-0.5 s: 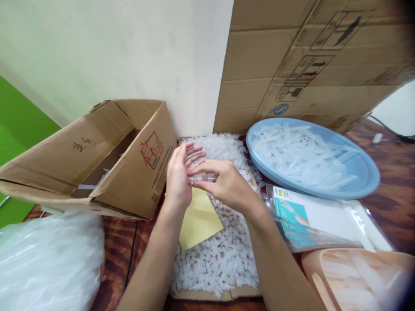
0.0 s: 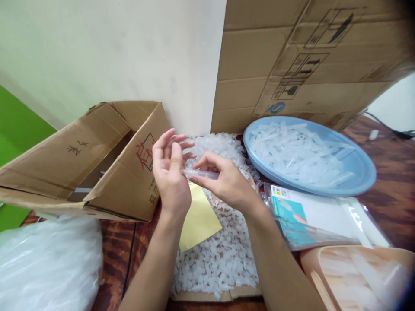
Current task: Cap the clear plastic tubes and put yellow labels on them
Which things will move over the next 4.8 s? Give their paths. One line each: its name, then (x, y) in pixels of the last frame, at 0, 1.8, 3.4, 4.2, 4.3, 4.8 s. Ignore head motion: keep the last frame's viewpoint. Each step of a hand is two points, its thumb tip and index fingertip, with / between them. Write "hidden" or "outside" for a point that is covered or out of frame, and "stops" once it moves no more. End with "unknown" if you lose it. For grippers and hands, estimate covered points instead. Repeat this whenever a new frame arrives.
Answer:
yellow label sheet: (200, 221) (200, 221) (195, 219) (209, 195) (208, 190) (209, 189)
clear plastic tube: (201, 174) (198, 161) hidden (229, 161) stops
right hand: (189, 177)/(194, 174) (197, 158)/(199, 155) unknown

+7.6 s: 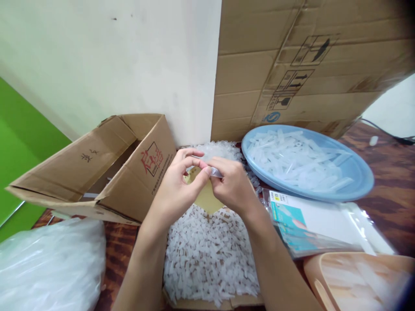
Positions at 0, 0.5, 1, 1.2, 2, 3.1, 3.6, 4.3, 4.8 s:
yellow label sheet: (207, 197) (207, 192) (211, 196) (217, 195) (214, 183) (217, 184) (205, 210) (203, 261) (203, 261)
clear plastic tube: (215, 172) (218, 171) (221, 172) (224, 171) (229, 168) (231, 167) (351, 189) hidden hidden
left hand: (210, 167)/(209, 172) (212, 164)/(210, 159) (220, 165)/(219, 157) (222, 163)/(223, 157) (217, 168)/(227, 166) (219, 165)/(227, 157) (222, 195)/(211, 195) (215, 209)/(220, 201) (209, 207)/(214, 206)
right hand: (209, 171)/(200, 175) (211, 171)/(199, 172) (214, 170)/(204, 175) (217, 169)/(205, 170) (221, 167)/(206, 168) (223, 169)/(209, 168) (327, 186)/(313, 181) (255, 164)/(258, 159) (284, 152)/(284, 138)

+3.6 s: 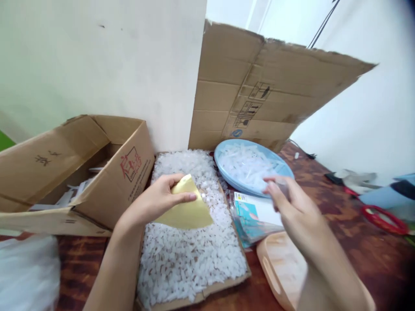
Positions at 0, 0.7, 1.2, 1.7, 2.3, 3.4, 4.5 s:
yellow label sheet: (186, 210) (180, 260) stops
clear plastic tube: hidden hidden (248, 147) (196, 224) outside hidden (196, 180)
left hand: (201, 196)/(191, 196) (193, 211)/(197, 204) (186, 210)/(191, 210) unknown
right hand: (268, 186)/(262, 183) (225, 171)/(228, 167) (245, 162)/(245, 151) (173, 235)/(174, 242) outside (198, 172)/(191, 174) (198, 182)/(191, 182)

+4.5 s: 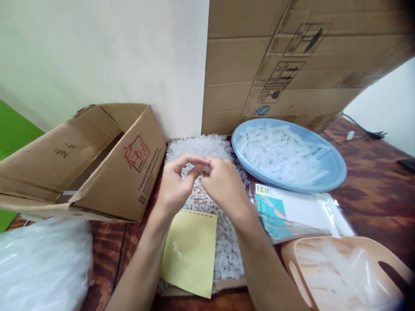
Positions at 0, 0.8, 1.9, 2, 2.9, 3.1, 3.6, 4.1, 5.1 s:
yellow label sheet: (191, 251) (191, 251) (191, 251) (191, 251) (191, 251) (191, 251) (191, 251) (191, 251) (199, 194)
clear plastic tube: (206, 170) (213, 169) (209, 169) (209, 168) (201, 152) (201, 152) (209, 164) (208, 156) (235, 151)
small clear plastic cap: hidden (190, 181) (201, 167) (199, 165) (187, 154) (189, 155) (204, 175) hidden hidden
left hand: (206, 164)/(209, 164) (190, 182)/(193, 182) (207, 165)/(199, 165) (203, 162)/(196, 162) (194, 159)/(191, 150) (194, 161)/(190, 150) (211, 179)/(214, 185) (200, 165)/(197, 169) (199, 173)/(195, 171)
right hand: (208, 173)/(200, 172) (205, 172)/(206, 175) (210, 173)/(211, 173) (211, 172)/(209, 167) (207, 146)/(207, 144) (206, 144)/(209, 146) (204, 162)/(196, 151) (199, 149)/(206, 148) (216, 143)/(215, 153)

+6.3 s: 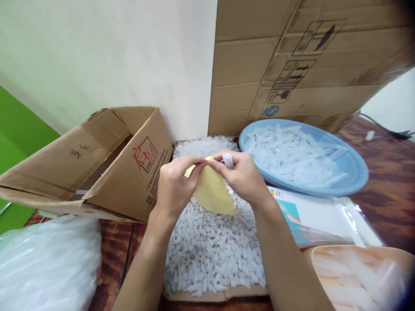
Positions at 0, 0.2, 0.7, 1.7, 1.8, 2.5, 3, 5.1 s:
yellow label sheet: (213, 190) (214, 189) (213, 190) (200, 172) (199, 175) (202, 179) (222, 206) (214, 243)
clear plastic tube: (228, 161) (229, 162) (228, 163) (218, 167) (215, 168) (219, 167) (226, 170) hidden
left hand: (203, 163)/(207, 163) (203, 163)/(207, 166) (202, 164)/(204, 166) (211, 163)/(210, 170) (210, 164)/(209, 171) (212, 159)/(210, 155) (226, 164)/(215, 152) (229, 231)/(213, 220)
right hand: (206, 160)/(206, 167) (207, 161)/(206, 168) (205, 162)/(204, 169) (208, 165)/(199, 169) (208, 166)/(199, 171) (214, 167)/(201, 171) (216, 167)/(208, 175) unknown

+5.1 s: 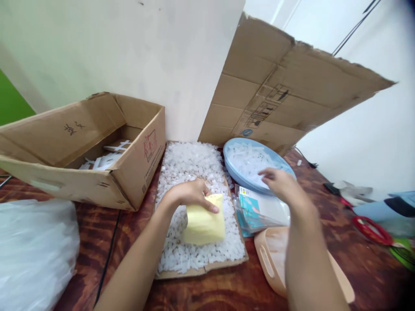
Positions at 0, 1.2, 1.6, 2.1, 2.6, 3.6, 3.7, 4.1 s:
yellow label sheet: (205, 222) (190, 223) stops
clear plastic tube: hidden (216, 159) (199, 157) (202, 158) (211, 161) (212, 159) (212, 161) (210, 158)
small clear plastic cap: hidden hidden hidden hidden (185, 173) (203, 160) (203, 161) (202, 158)
left hand: (216, 214)/(203, 208) (205, 173)/(207, 174) (198, 151)/(194, 151) (202, 152)/(201, 153) (190, 174)/(192, 170) (203, 160)/(206, 160) (205, 161)/(208, 160) (203, 159)/(207, 156)

